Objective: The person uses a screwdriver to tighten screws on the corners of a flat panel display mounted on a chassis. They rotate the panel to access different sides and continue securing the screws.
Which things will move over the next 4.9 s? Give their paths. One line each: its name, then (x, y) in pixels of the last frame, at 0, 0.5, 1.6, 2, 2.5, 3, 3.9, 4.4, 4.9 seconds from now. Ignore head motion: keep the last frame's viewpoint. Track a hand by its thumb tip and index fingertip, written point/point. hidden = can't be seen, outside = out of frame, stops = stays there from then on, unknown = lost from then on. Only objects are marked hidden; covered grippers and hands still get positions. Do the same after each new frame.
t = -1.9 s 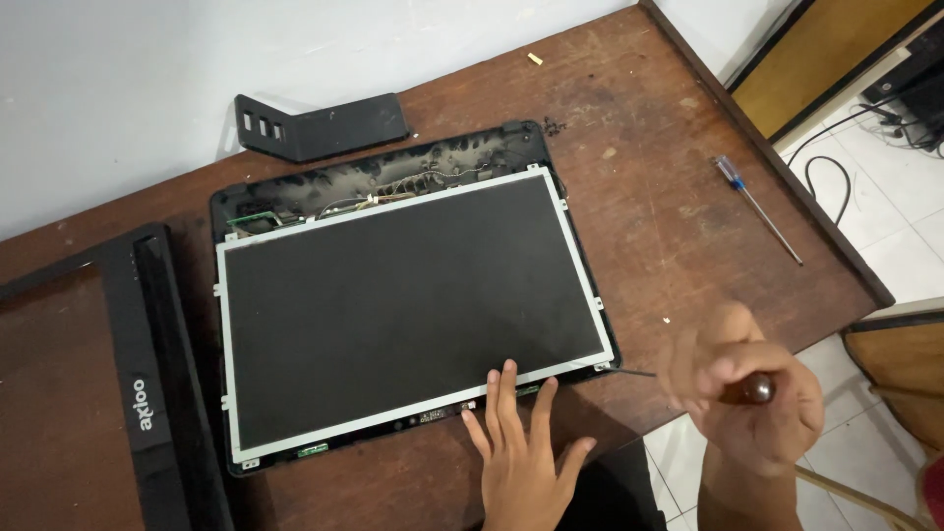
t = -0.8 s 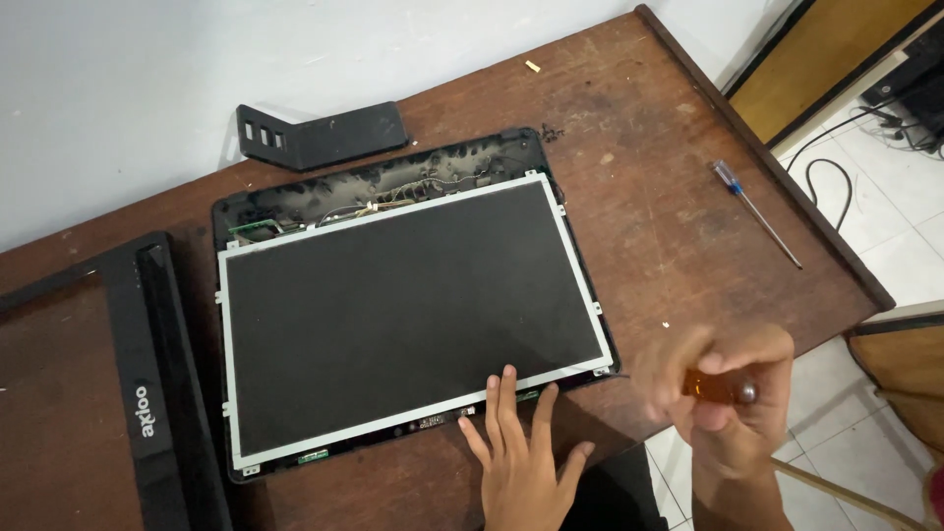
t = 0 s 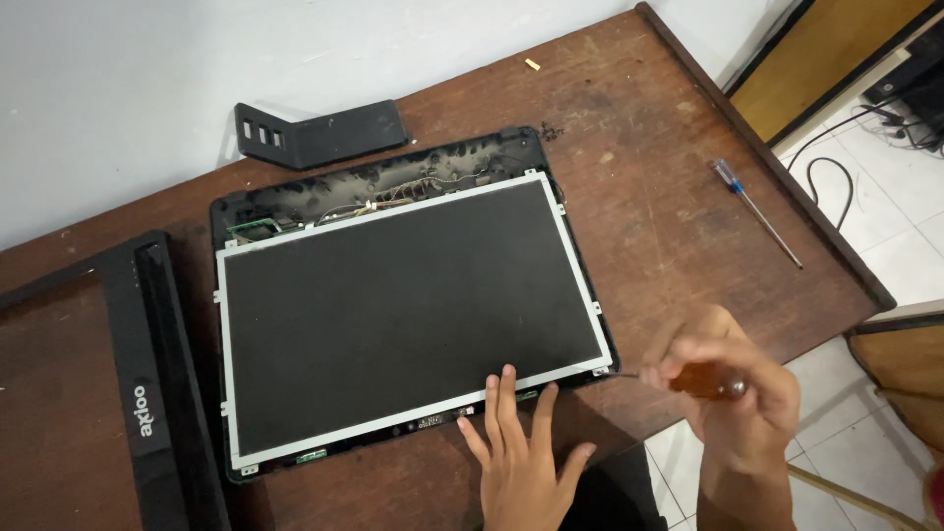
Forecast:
orange-handled screwdriver: (683, 379) (676, 387) (675, 370) (682, 379) (690, 364) (677, 363) (698, 349) (734, 356) (741, 350)
left hand: (592, 444)/(553, 388) (590, 445)/(552, 386) (592, 441)/(551, 389) (590, 445)/(549, 391) (592, 448)/(553, 394) (591, 445)/(552, 390) (591, 441)/(550, 390) (593, 430)/(577, 409) (606, 407)/(603, 417)
right hand: (722, 377)/(678, 352) (689, 418)/(681, 376) (694, 367)/(673, 318) (671, 403)/(673, 369) (719, 352)/(689, 352) (678, 348)/(662, 326) (717, 363)/(668, 342) (772, 367)/(711, 350) (773, 347)/(722, 343)

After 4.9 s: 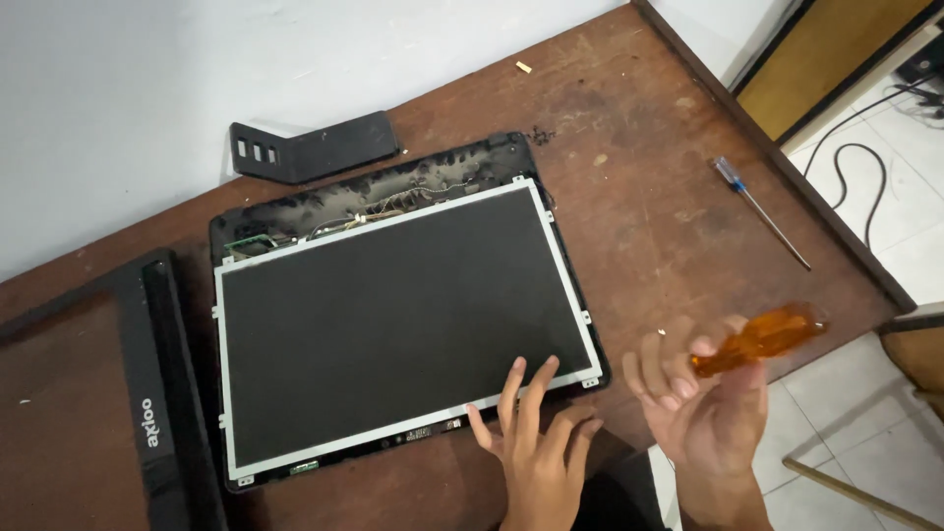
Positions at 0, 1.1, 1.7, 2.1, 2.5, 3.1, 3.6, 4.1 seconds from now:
orange-handled screwdriver: (717, 358) (763, 309) (747, 306) (779, 314) (756, 284) (718, 263) (679, 272) (656, 273)
left hand: (596, 414)/(594, 423) (543, 142)/(551, 147) (516, 101)/(529, 94) (570, 286)/(568, 272) (605, 405)/(563, 333) (592, 412)/(565, 331) stops
right hand: (752, 356)/(697, 351) (793, 307)/(763, 294) (773, 306)/(744, 281) (781, 317)/(810, 286) (743, 294)/(766, 265) (701, 278)/(709, 248) (651, 290)/(648, 257) (651, 296)/(711, 240)

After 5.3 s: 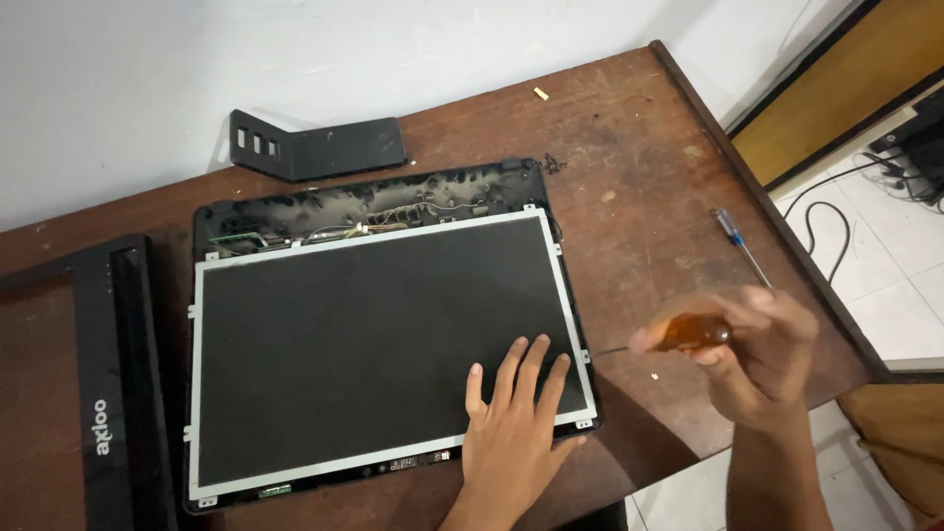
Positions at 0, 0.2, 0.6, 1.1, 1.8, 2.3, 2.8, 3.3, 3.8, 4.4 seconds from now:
orange-handled screwdriver: (671, 336) (667, 343) (648, 322) (673, 325) (694, 353) (671, 330) (665, 334) (642, 335) (655, 343) (642, 356)
left hand: (583, 440)/(565, 361) (582, 439)/(564, 361) (575, 442)/(562, 360) (571, 448)/(559, 362) (566, 445)/(561, 362) stops
right hand: (705, 352)/(716, 312) (705, 351)/(683, 333) (696, 310)/(687, 319) (748, 356)/(704, 339) (741, 401)/(718, 379) (683, 329)/(676, 358) (714, 334)/(672, 355) (676, 361)/(664, 349) (676, 384)/(679, 340) (688, 372)/(644, 383)

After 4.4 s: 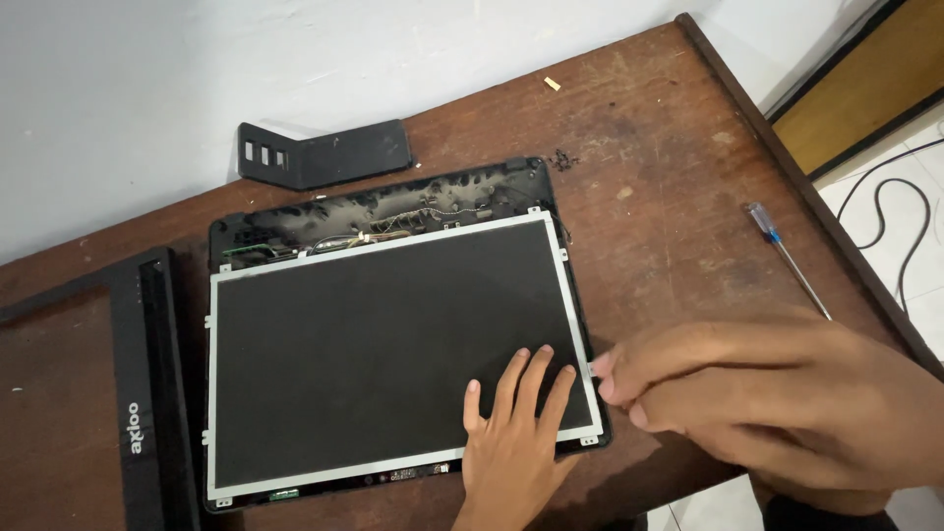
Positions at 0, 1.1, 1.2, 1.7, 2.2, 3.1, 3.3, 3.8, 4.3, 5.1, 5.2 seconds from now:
right hand: (688, 414)/(639, 423) (679, 409)/(631, 398) (689, 403)/(634, 410) (674, 425)/(636, 413) (680, 427)/(647, 419) (721, 417)/(651, 440) (683, 451)/(664, 452) (682, 465)/(642, 450) (696, 410)/(638, 417) (689, 445)/(670, 442) (684, 439)/(675, 416)

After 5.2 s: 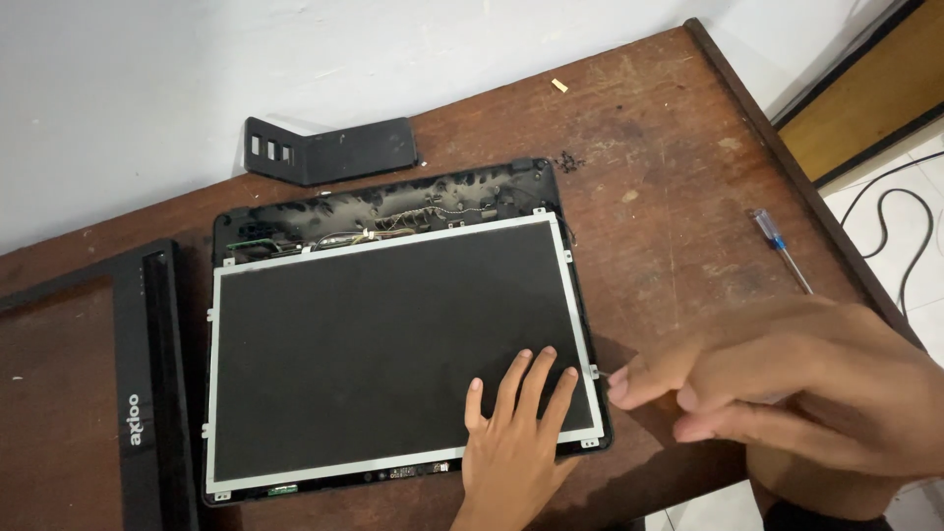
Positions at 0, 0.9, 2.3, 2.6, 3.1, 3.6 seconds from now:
orange-handled screwdriver: (656, 395) (663, 415) (682, 380) (659, 365) (656, 385) (666, 377)
left hand: (580, 452)/(572, 375) (585, 456)/(572, 376) (584, 454)/(574, 374) (627, 479)/(574, 373) (603, 431)/(573, 378) (571, 382)/(588, 364)
right hand: (694, 439)/(686, 416) (707, 415)/(688, 472) (699, 384)/(681, 415) (659, 389)/(650, 362) (671, 373)/(623, 413) (673, 391)/(639, 417)

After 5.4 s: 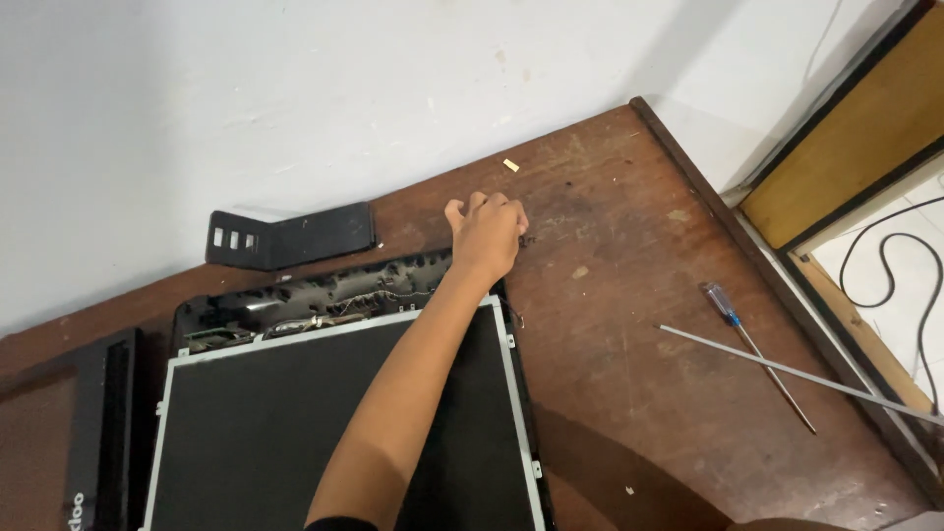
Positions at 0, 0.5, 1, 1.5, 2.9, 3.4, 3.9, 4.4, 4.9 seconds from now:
orange-handled screwdriver: hidden hidden hidden (633, 295) (686, 306) (667, 308) (654, 304) (666, 307) (665, 228)
thin cable with white connector: hidden hidden hidden hidden (487, 310) (455, 278) (425, 295) (396, 302) (404, 286)
left hand: (520, 230)/(517, 232) (520, 232)/(520, 232) (442, 272)/(440, 266) (433, 288)/(422, 289) (476, 307)/(481, 320) (434, 294)/(449, 286) (405, 303)/(414, 301) (393, 282)/(389, 284) (425, 325)/(430, 311)

